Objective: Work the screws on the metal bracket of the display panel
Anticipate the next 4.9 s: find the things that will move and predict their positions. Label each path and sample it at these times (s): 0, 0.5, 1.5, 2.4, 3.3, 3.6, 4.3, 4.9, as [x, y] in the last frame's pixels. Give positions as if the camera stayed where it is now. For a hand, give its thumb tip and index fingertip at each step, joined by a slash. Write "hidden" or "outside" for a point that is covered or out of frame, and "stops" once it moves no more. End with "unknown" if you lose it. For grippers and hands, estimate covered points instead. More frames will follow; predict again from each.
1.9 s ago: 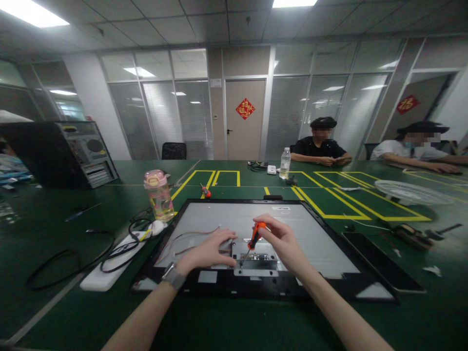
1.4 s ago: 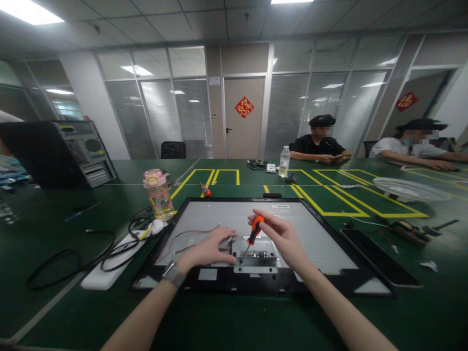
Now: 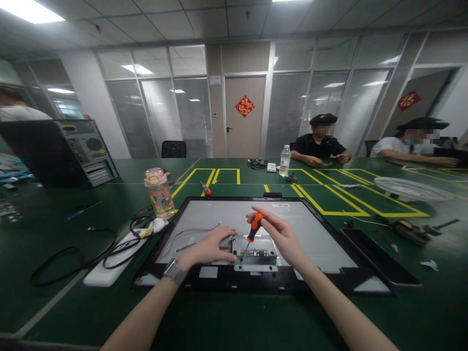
orange and black screwdriver: [252, 233] [254, 234] [253, 237] [253, 238] [252, 236] [254, 236] [253, 237] [266, 226]
right hand: [262, 221]/[252, 208] [259, 222]/[254, 211] [259, 225]/[252, 218] [261, 222]/[253, 222] [261, 221]/[252, 213] [258, 224]/[253, 216] [258, 225]/[253, 215] [269, 213]/[271, 201]

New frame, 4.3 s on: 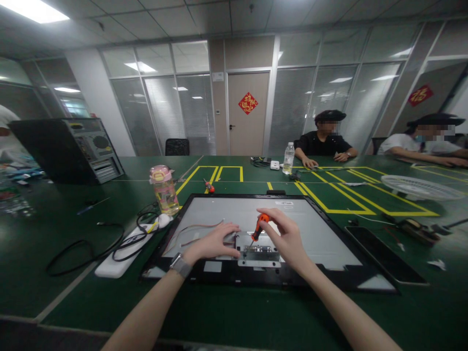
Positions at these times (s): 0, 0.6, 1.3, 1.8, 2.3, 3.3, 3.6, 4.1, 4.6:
orange and black screwdriver: [257, 233] [270, 222] [276, 224] [280, 227] stops
right hand: [262, 221]/[257, 211] [273, 210]/[274, 198] [275, 210]/[275, 203] [283, 205]/[279, 213] [283, 202]/[277, 209] [279, 210]/[276, 211] [282, 209]/[275, 206] [277, 210]/[274, 208] [277, 211]/[275, 209]

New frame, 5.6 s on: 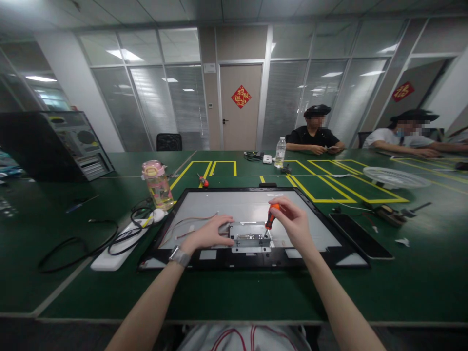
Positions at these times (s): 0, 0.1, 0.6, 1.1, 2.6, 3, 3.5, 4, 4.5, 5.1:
right hand: [271, 208]/[269, 205] [273, 207]/[271, 204] [274, 205]/[272, 199] [274, 203]/[269, 195] [274, 209]/[267, 196] [276, 204]/[269, 200] [275, 206]/[266, 198] [273, 207]/[267, 197] [272, 208]/[268, 199] [277, 206]/[269, 195]

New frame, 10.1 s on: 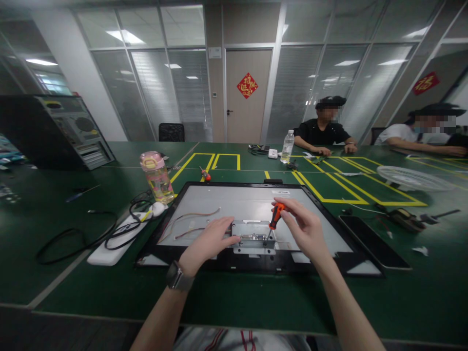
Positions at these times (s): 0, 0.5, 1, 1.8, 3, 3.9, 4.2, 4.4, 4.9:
left hand: [239, 238]/[236, 219] [239, 237]/[236, 220] [239, 237]/[236, 220] [239, 238]/[239, 218] [237, 248]/[237, 220] stops
right hand: [282, 211]/[273, 201] [285, 208]/[277, 199] [290, 208]/[283, 198] [279, 204]/[274, 198] [281, 202]/[272, 196] [284, 208]/[275, 202] stops

